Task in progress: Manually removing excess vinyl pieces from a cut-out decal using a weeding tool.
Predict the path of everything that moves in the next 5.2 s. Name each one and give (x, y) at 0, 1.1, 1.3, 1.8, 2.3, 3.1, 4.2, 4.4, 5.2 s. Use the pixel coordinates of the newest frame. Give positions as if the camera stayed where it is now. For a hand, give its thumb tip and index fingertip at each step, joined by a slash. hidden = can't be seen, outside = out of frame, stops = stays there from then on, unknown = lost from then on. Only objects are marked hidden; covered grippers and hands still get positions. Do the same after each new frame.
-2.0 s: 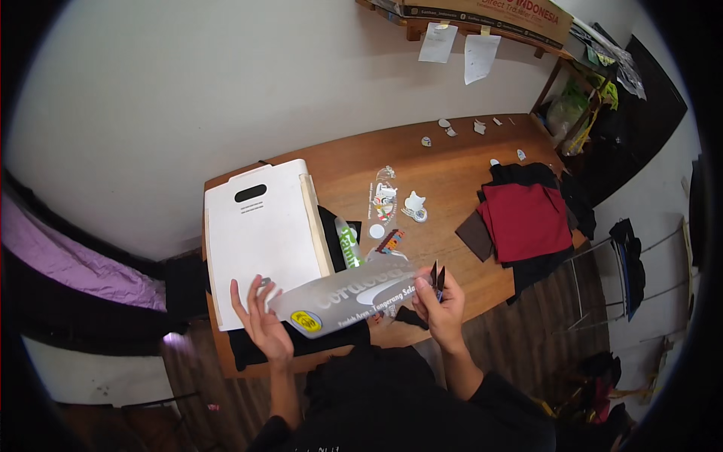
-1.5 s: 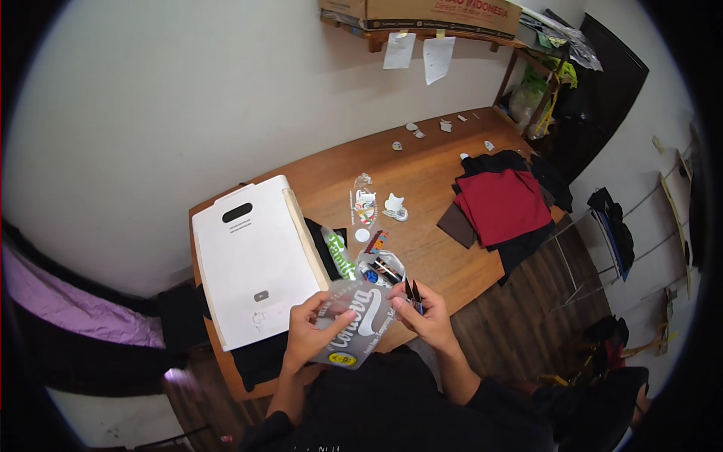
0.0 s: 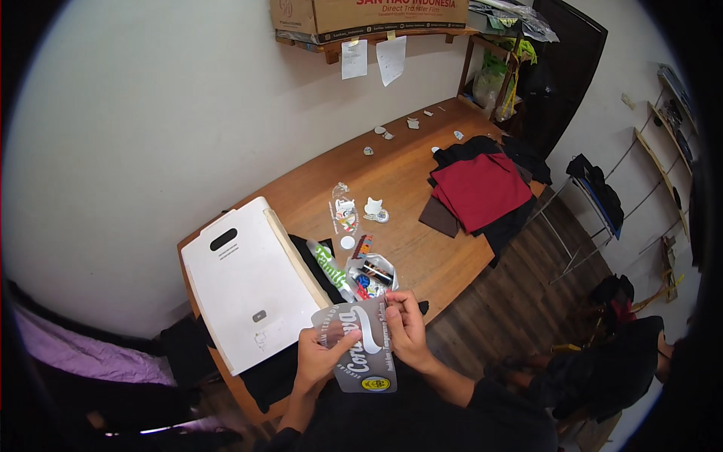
translucent Cordova decal sheet with yellow logo: (359, 342) (361, 367) (355, 359) stops
small black thread snips: (392, 303) (390, 318) (390, 311) (383, 318) (383, 320) (386, 319) stops
left hand: (352, 331)/(353, 325) (355, 357)/(354, 348) (350, 352)/(349, 343) (349, 353)/(347, 343) (350, 356)/(348, 349) (354, 357)/(352, 347) (349, 354)/(346, 343) stops
right hand: (383, 310)/(380, 297) (385, 319)/(382, 311) (389, 312)/(382, 306) (375, 326)/(373, 315) (375, 327)/(373, 316) (377, 324)/(376, 315) (378, 326)/(375, 315) (377, 326)/(374, 315) (387, 318)/(383, 309)

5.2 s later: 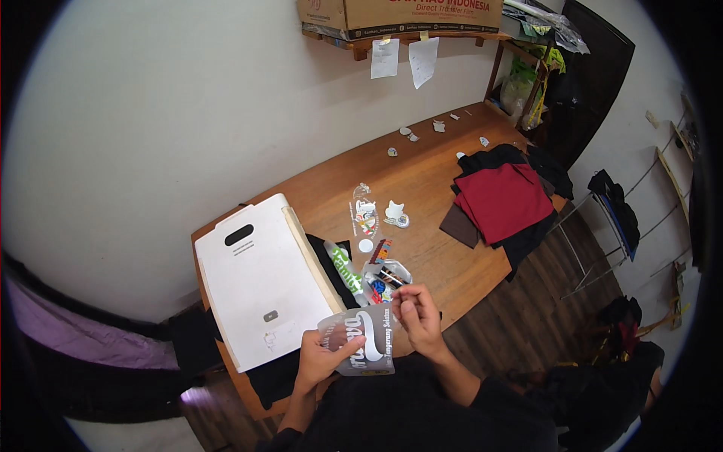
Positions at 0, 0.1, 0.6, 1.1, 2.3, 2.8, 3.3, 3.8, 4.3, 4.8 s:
translucent Cordova decal sheet with yellow logo: (357, 346) (357, 345) (352, 290) (287, 325) (296, 309) (311, 308) stops
small black thread snips: (400, 302) (405, 295) (429, 278) (399, 310) (372, 320) stops
left hand: (357, 339)/(354, 327) (356, 338)/(353, 326) (363, 362)/(357, 355) (333, 316)/(337, 307) (327, 316)/(322, 306) (329, 319)/(317, 303) stops
right hand: (398, 304)/(395, 294) (403, 300)/(397, 288) (411, 277)/(412, 278) (373, 309)/(376, 299) (362, 329)/(358, 316) (360, 332)/(354, 318) stops

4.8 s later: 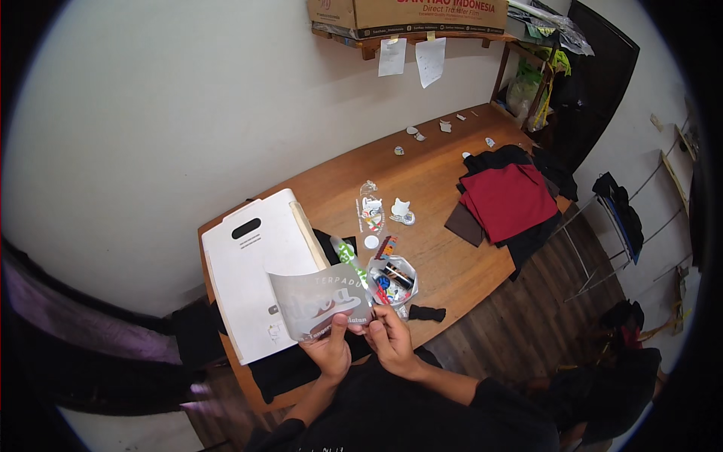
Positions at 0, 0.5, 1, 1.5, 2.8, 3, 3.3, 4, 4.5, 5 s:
translucent Cordova decal sheet with yellow logo: (316, 303) (316, 303) (316, 302) (316, 302) (339, 310) stops
small black thread snips: (375, 315) (375, 316) (375, 316) (375, 315) (403, 293) (403, 294) (403, 295) (403, 294) (404, 291) (405, 280)
left hand: (334, 313)/(322, 300) (334, 313)/(323, 298) (335, 313)/(325, 299) (332, 311)/(325, 300) (359, 324)/(331, 288) (363, 324)/(337, 290) stops
right hand: (366, 325)/(358, 315) (366, 323)/(360, 316) (367, 323)/(361, 318) (369, 324)/(361, 316) (399, 296)/(398, 281) (397, 303)/(398, 287) (395, 306)/(395, 291) (396, 302)/(397, 289) (397, 298)/(397, 287) (401, 281)/(399, 271)

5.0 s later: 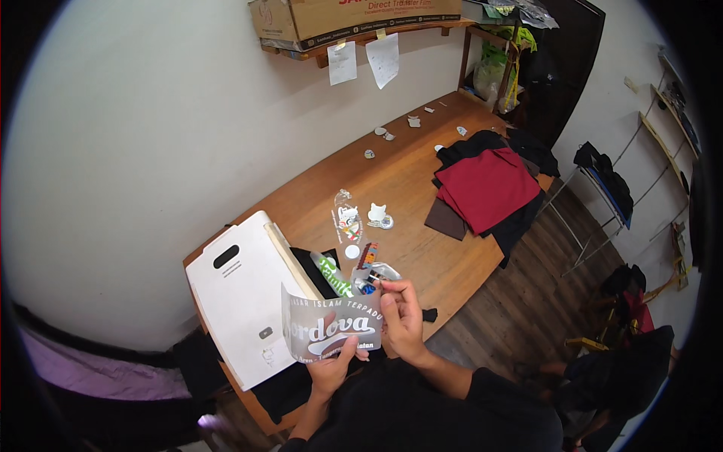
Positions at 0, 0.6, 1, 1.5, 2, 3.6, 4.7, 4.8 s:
translucent Cordova decal sheet with yellow logo: (324, 328) (325, 318) (320, 312) (312, 336) (323, 342) (310, 376) stops
small black thread snips: (385, 292) (387, 280) (374, 274) (374, 247) (402, 251) (319, 342) stops
left hand: (349, 337)/(326, 310) (346, 330)/(319, 306) (329, 323)/(298, 302) (311, 347)/(282, 341) (327, 348)/(300, 346) (296, 377)/(300, 371) (297, 371)/(292, 366) (297, 370)/(292, 365)
right hand: (381, 293)/(379, 283) (371, 288)/(365, 275) (355, 286)/(354, 283) (365, 254)/(357, 261) (393, 258)/(391, 266) (317, 349)/(309, 346) stops

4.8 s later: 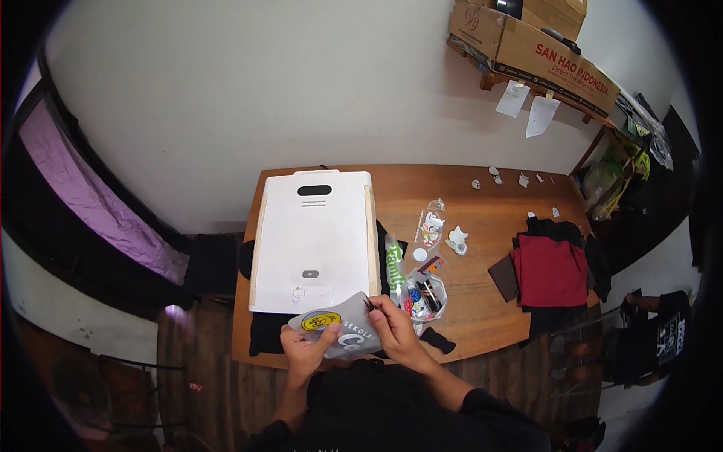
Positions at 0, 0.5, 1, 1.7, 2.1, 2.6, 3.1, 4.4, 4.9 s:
translucent Cordova decal sheet with yellow logo: (341, 329) (346, 320) (348, 311) (352, 315) (355, 320) (358, 325) (359, 314) (394, 308) (396, 302)
small black thread snips: (371, 307) (377, 298) (377, 291) (379, 291) (380, 290) (406, 276) (420, 301) (428, 294) (435, 298)
left hand: (331, 321)/(328, 314) (343, 318)/(336, 310) (349, 312)/(340, 299) (352, 317)/(344, 302) (354, 323)/(347, 306) (360, 322)/(354, 309) (358, 311)/(354, 302) (251, 440)/(223, 394) (275, 445)/(274, 412)
right hand: (367, 313)/(361, 304) (372, 304)/(367, 296) (373, 297)/(368, 291) (375, 296)/(369, 291) (375, 296)/(369, 290) (409, 276)/(397, 275) (427, 281)/(413, 280) (410, 299)/(406, 289) (416, 303)/(412, 293)

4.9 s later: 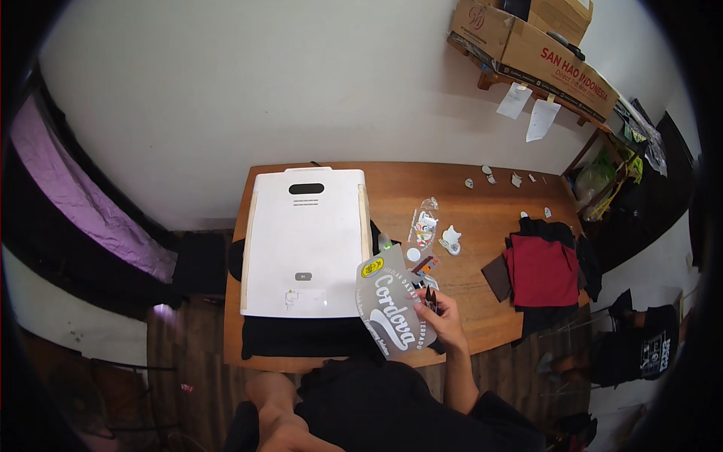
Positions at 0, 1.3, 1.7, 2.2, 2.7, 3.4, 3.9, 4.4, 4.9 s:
translucent Cordova decal sheet with yellow logo: (392, 305) (367, 333) (358, 338) (324, 317) (322, 326) (342, 310) (316, 309) (309, 314) (304, 338)
small black thread snips: (432, 301) (419, 329) (417, 331) (380, 331) (353, 298) (383, 300) (378, 303) (373, 299) (359, 310)
left hand: outside/(279, 428) (336, 326)/(331, 311) (314, 324)/(315, 312) (296, 296)/(299, 283) (315, 317)/(314, 305) (336, 365)/(346, 345) (324, 320)/(322, 293) (331, 319)/(312, 292) (340, 343)/(306, 318)
right hand: (412, 306)/(408, 295) (403, 337)/(399, 334) (396, 332)/(392, 324) (362, 332)/(363, 327) (331, 306)/(338, 289) (361, 297)/(368, 296) (353, 308)/(357, 306) (374, 303)/(357, 288) (353, 320)/(345, 311)

